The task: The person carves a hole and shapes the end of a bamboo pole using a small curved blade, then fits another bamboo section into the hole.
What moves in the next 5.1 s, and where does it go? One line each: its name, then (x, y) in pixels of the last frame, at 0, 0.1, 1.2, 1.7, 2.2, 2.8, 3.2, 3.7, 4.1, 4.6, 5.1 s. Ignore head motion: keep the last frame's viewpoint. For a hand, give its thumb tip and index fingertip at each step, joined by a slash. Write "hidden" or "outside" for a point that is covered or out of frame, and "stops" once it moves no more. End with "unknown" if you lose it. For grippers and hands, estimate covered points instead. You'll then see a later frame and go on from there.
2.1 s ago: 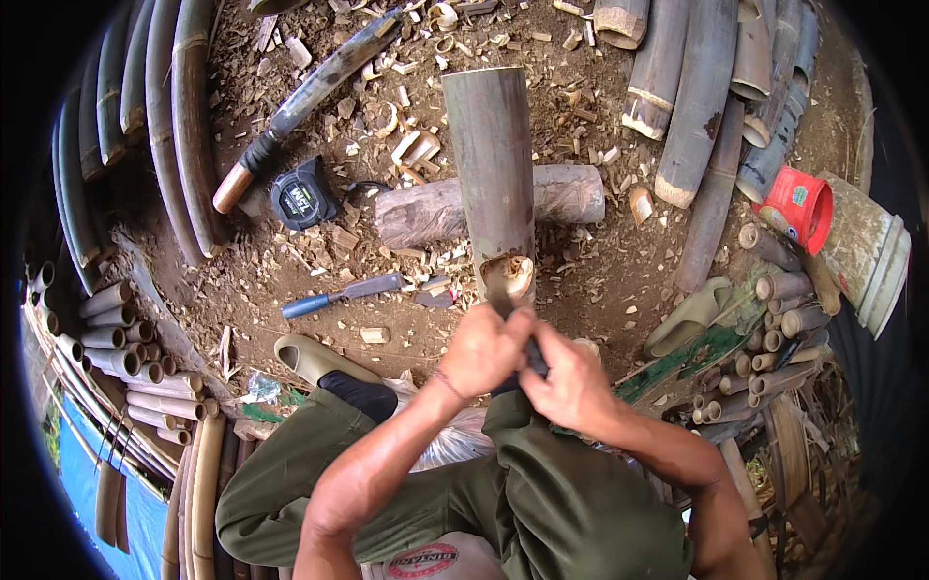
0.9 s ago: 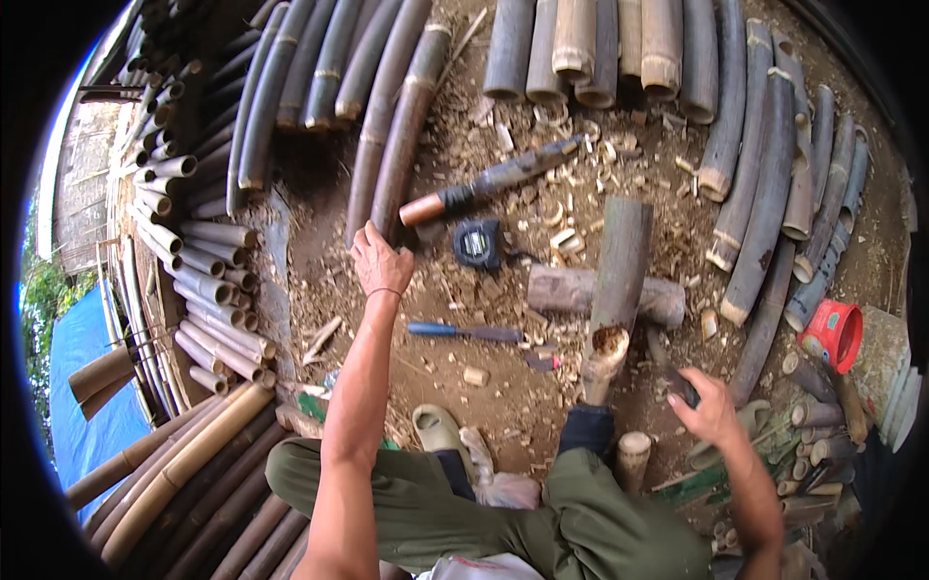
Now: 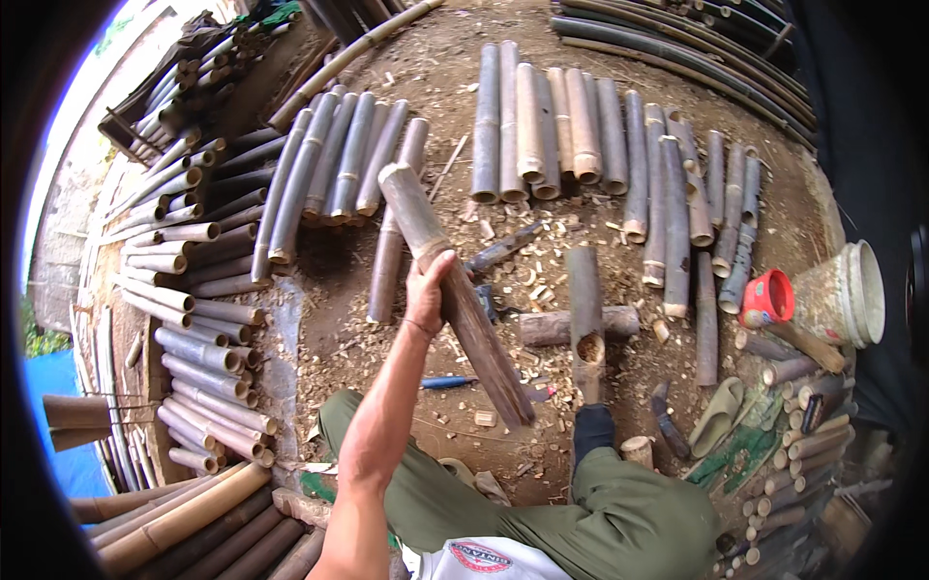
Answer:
brown bamboo section with trimmed end: (454, 290) (464, 282) (705, 352) (686, 358) (684, 360) (683, 362) (673, 366) (671, 365) (657, 360) (580, 376) (695, 244)
green bamboo mallet: (639, 454) (639, 454) (857, 434) (826, 428) (840, 486) (626, 433) stops
left hand: (448, 253)/(449, 252) (471, 257)/(469, 250) (699, 395)/(726, 320) (686, 398)/(719, 343) (694, 396)/(727, 339) (675, 399)/(697, 342) (672, 401)/(696, 340) (687, 401)/(707, 340) (674, 394)/(673, 318) (661, 394)/(660, 348) (700, 302)/(670, 239)
right hand: (637, 481)/(658, 461) (640, 483)/(662, 464) (804, 513)/(886, 421) (794, 522)/(875, 416) (773, 551)/(841, 447) (636, 444)/(647, 424) (657, 439)/(658, 408) (642, 392)/(642, 360) (651, 371)/(668, 346) (681, 464)/(697, 368) (757, 282)/(730, 241)

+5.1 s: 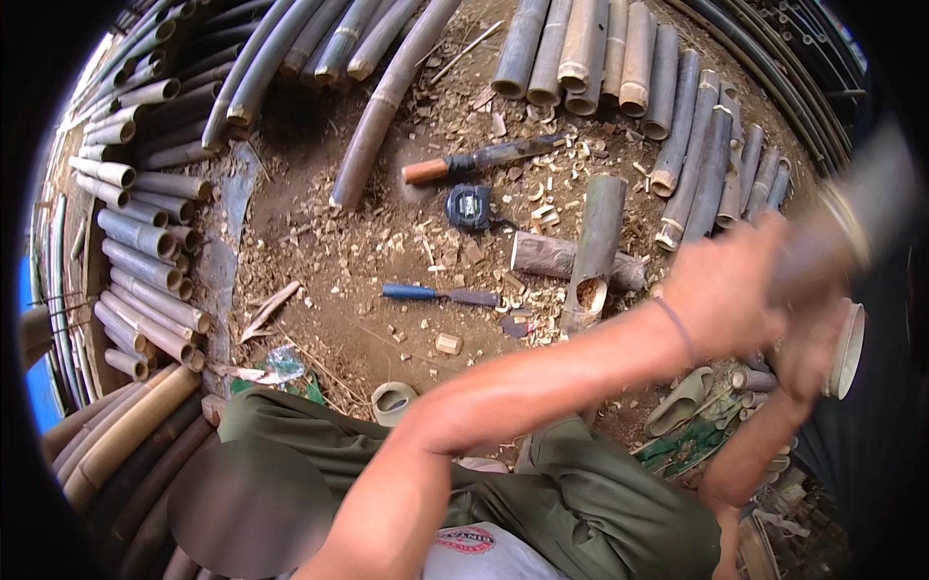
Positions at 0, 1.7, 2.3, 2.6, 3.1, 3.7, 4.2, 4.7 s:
curved carving knife with dark handle: hidden (627, 311) (600, 283) (577, 303) (606, 296) (595, 325) (588, 323) (587, 296)
brown bamboo section with trimmed end: (806, 254) (430, 129) stops
left hand: (770, 309)/(763, 227) (619, 349)/(589, 364) (537, 306)/(534, 297) (519, 340)/(520, 328) (545, 325)/(546, 316) (530, 365)/(539, 345) (537, 380)/(534, 367) (523, 320)/(528, 313)
right hand: (824, 319)/(806, 259) (602, 372)/(600, 348) (591, 320)/(568, 313) (575, 327)/(551, 330) (595, 331)/(571, 329) (584, 351)/(565, 352) (579, 340)/(563, 349) (577, 331)/(554, 326)

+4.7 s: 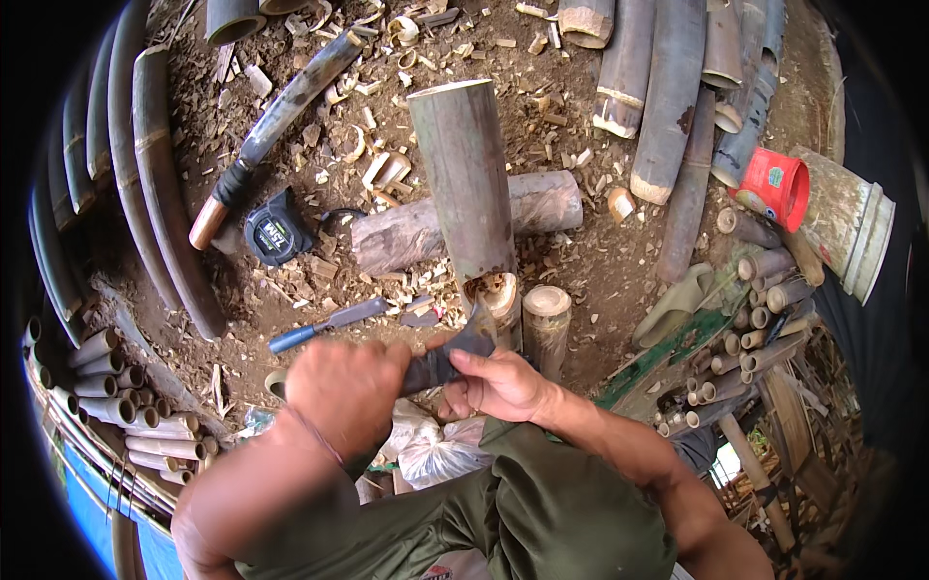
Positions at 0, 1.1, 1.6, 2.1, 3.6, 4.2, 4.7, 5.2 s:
curved carving knife with dark handle: (433, 365) (504, 375) (437, 338) (464, 268) (549, 322) (516, 354) (490, 362) (567, 246)
left hand: (381, 388)/(384, 372) (514, 410)/(502, 387) (416, 372)/(400, 358) (454, 274)/(433, 280) (529, 305)/(563, 309) (508, 333)/(512, 374) (484, 327)/(472, 344) (485, 286)/(531, 308)
right hand: (462, 354)/(433, 348) (498, 334)/(502, 340) (440, 338)/(426, 333) (509, 286)/(478, 273) (588, 323)/(578, 313) (516, 374)/(515, 351) (482, 372)/(491, 346) (541, 297)/(545, 285)

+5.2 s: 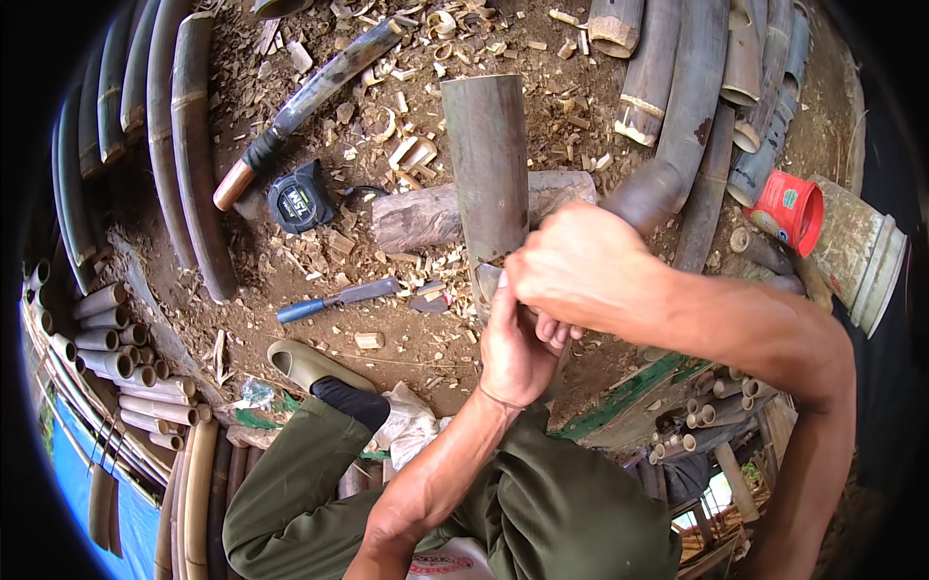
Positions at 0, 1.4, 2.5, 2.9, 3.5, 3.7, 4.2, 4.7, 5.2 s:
curved carving knife with dark handle: (581, 239) (598, 355) (623, 343) (540, 389) (544, 385) (548, 382) (554, 381) (520, 382) (503, 376)
left hand: (497, 270)/(540, 296) (528, 310)/(479, 268) (525, 309)/(493, 255) (516, 312)/(493, 258) (529, 300)/(498, 263) (535, 296)/(493, 263) (512, 321)/(482, 252) (512, 305)/(494, 257) (511, 305)/(478, 259)
right hand: (551, 287)/(556, 277) (564, 315)/(583, 275) (646, 251)/(640, 251) (520, 427)/(515, 411) (529, 402)/(525, 393) (536, 390)/(530, 383) (543, 412)/(535, 403) (525, 406)/(517, 398) (517, 387)/(509, 379)

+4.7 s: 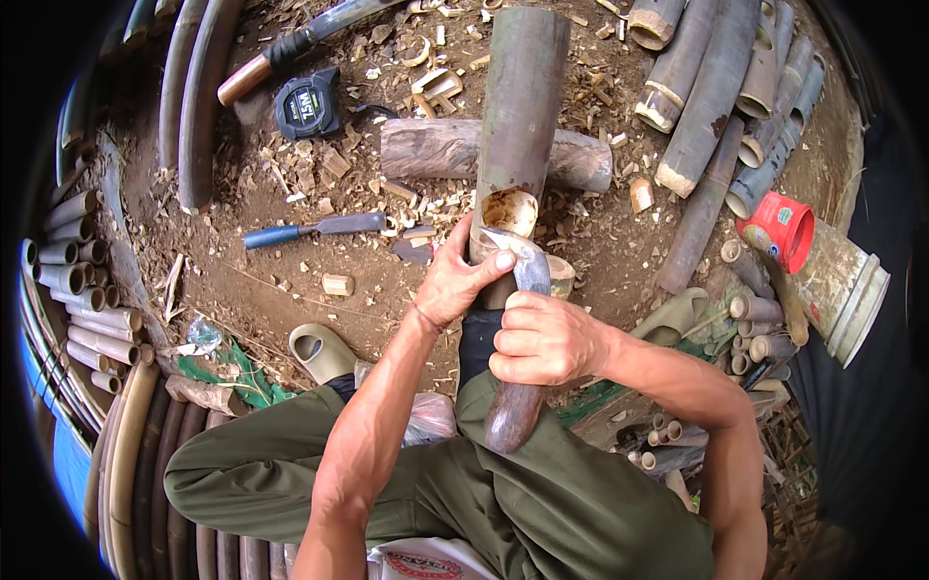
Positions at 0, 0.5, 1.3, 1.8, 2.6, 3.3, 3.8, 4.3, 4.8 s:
curved carving knife with dark handle: (528, 319) (518, 299) (563, 188) (658, 287) (634, 524) hidden hidden hidden hidden
brown bamboo section with trimmed end: (202, 94) (202, 94) (202, 94) (189, 39) hidden (657, 576) (661, 482) (654, 455) (659, 477)
green bamboo mallet: (559, 278) (559, 278) (559, 278) (559, 278) (559, 278) hidden hidden hidden outside
left hand: (514, 255)/(496, 212) (514, 253)/(479, 211) (512, 240)/(475, 228) (229, 166)/(204, 150) outside (649, 500)/(755, 487) (665, 493)/(761, 465) (643, 480)/(745, 440) (633, 474)/(733, 430)
right hand: (512, 371)/(505, 360) (505, 348)/(500, 335) (553, 187)/(562, 174) (608, 267)/(642, 244) (537, 346)/(568, 328) outside/(735, 557) unknown

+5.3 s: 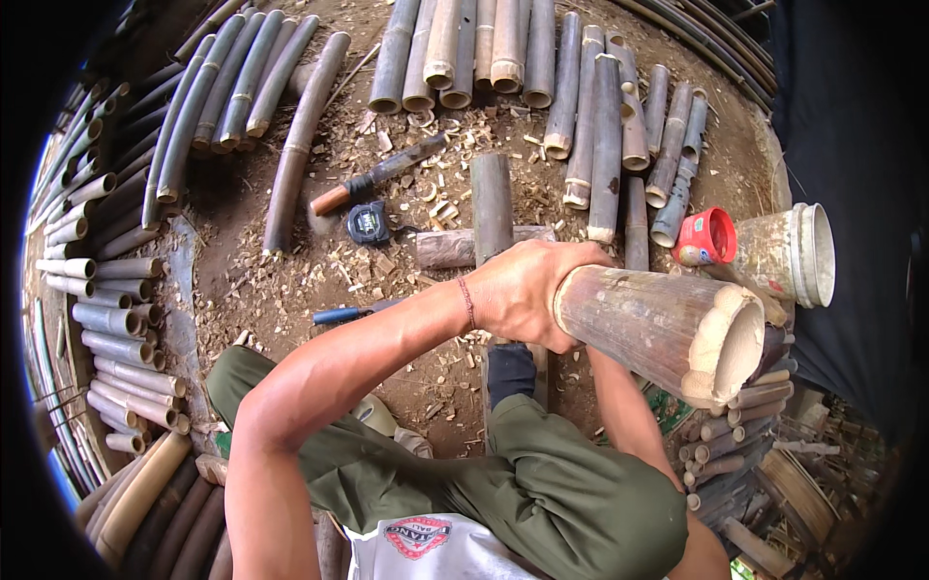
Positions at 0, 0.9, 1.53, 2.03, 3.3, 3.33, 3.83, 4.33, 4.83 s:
curved carving knife with dark handle: hidden (516, 329) hidden hidden (596, 306) stops
brown bamboo section with trimmed end: (588, 304) (577, 311) (554, 290) (517, 284) (669, 274) (655, 275) (668, 227) (672, 197) (672, 197)
bamboo pole with carved holes: (493, 232) (493, 232) (493, 232) (493, 232) (493, 232) (493, 232) (493, 232) (493, 232) (517, 297)
left hand: (569, 340)/(610, 272) (577, 353)/(596, 276) (589, 339)/(597, 249) (586, 316)/(579, 257) (589, 372)/(597, 303) (587, 378)/(591, 313) (501, 324)/(494, 311) (419, 313)/(408, 303) (437, 283)/(474, 239)
right hand: (578, 291)/(600, 274) (531, 344)/(535, 324) (583, 289)/(604, 269) (622, 399)/(649, 248) (787, 294)/(748, 254) (746, 288)/(707, 255) (648, 256)/(665, 248) (535, 459)/(536, 451) (583, 439)/(590, 423)

